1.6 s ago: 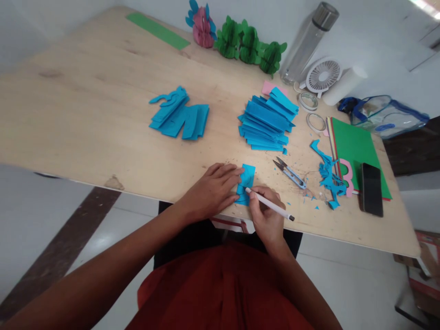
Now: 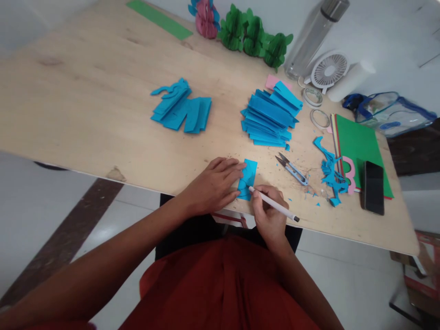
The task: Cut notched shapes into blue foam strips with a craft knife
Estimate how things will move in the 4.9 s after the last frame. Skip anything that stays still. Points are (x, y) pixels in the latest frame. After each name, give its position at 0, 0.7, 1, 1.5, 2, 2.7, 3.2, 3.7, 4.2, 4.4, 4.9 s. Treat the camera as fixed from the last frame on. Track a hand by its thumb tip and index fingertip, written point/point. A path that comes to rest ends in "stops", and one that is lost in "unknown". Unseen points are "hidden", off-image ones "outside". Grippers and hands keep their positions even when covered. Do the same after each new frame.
white pen with black tip: (274, 204) (274, 206) (273, 206) (268, 204) (273, 201) (272, 199) (271, 199) (280, 205) (261, 210) (259, 208) (257, 208)
right hand: (257, 192)/(253, 192) (257, 194)/(252, 195) (256, 194)/(251, 195) (251, 194)/(246, 195) (254, 190)/(251, 190) (255, 188)/(252, 187) (255, 188)/(251, 187) (261, 193)/(258, 190) (252, 195)/(248, 182) stops

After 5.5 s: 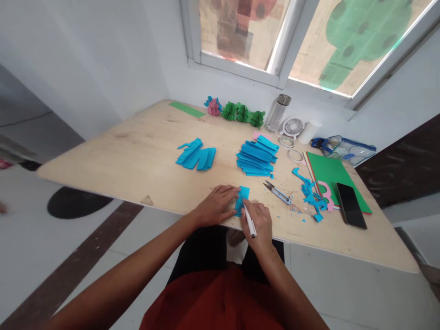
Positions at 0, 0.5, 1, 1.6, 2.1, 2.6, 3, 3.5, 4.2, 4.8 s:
white pen with black tip: (250, 221) (248, 222) (249, 224) (259, 198) (254, 198) (253, 199) (253, 201) (255, 204) stops
right hand: (243, 211)/(241, 201) (242, 211)/(240, 201) (241, 211)/(240, 200) (246, 193)/(244, 192) (242, 193)/(240, 192) (243, 193)/(239, 193) (244, 194)/(240, 193) (244, 197)/(241, 195) stops

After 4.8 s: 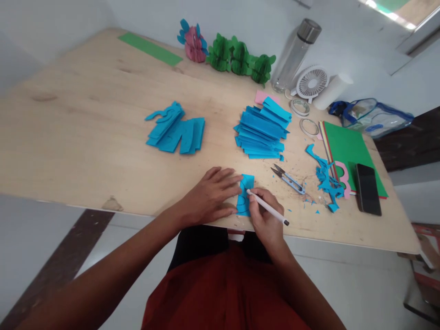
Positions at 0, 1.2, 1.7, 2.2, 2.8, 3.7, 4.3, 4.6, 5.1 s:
right hand: (253, 198)/(248, 194) (253, 193)/(250, 189) (251, 192)/(247, 188) (253, 197)/(248, 192) (253, 197)/(249, 193) (254, 197)/(248, 193) (251, 194)/(245, 183) stops

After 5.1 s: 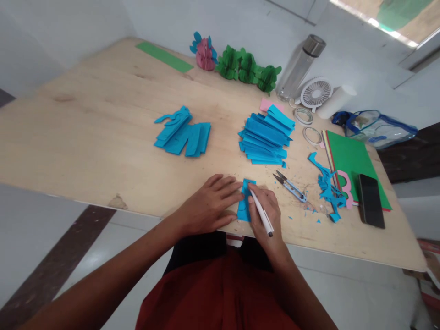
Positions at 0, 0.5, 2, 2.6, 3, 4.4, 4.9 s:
white pen with black tip: (261, 212) (261, 212) (259, 210) (276, 204) (271, 201) (269, 203) (274, 203)
right hand: (251, 199)/(246, 185) (253, 199)/(247, 185) (252, 198)/(245, 185) (257, 196)/(253, 191) (252, 195)/(251, 196) (251, 196)/(248, 198) (254, 197)/(252, 197)

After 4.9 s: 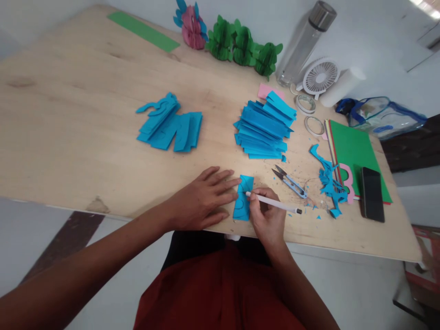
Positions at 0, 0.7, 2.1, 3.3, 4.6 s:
white pen with black tip: (274, 203) (272, 202) (270, 201) (275, 205) (280, 213)
right hand: (252, 196)/(250, 196) (253, 194)/(250, 193) (251, 193)/(248, 192) (255, 196)/(253, 194) (261, 202)/(256, 194)

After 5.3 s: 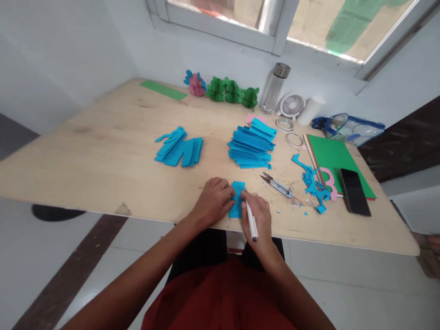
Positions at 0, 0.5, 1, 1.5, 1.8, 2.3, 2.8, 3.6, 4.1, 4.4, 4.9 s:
blue rectangular strip: (237, 200) (237, 200) (237, 200) (237, 200) (238, 201) (237, 203) (236, 204) (171, 142) (174, 133) stops
blue 3-shaped template: (235, 200) (222, 210) (216, 205) (210, 199) (205, 195) stops
left hand: (232, 199)/(232, 200) (216, 206)/(215, 208) unknown

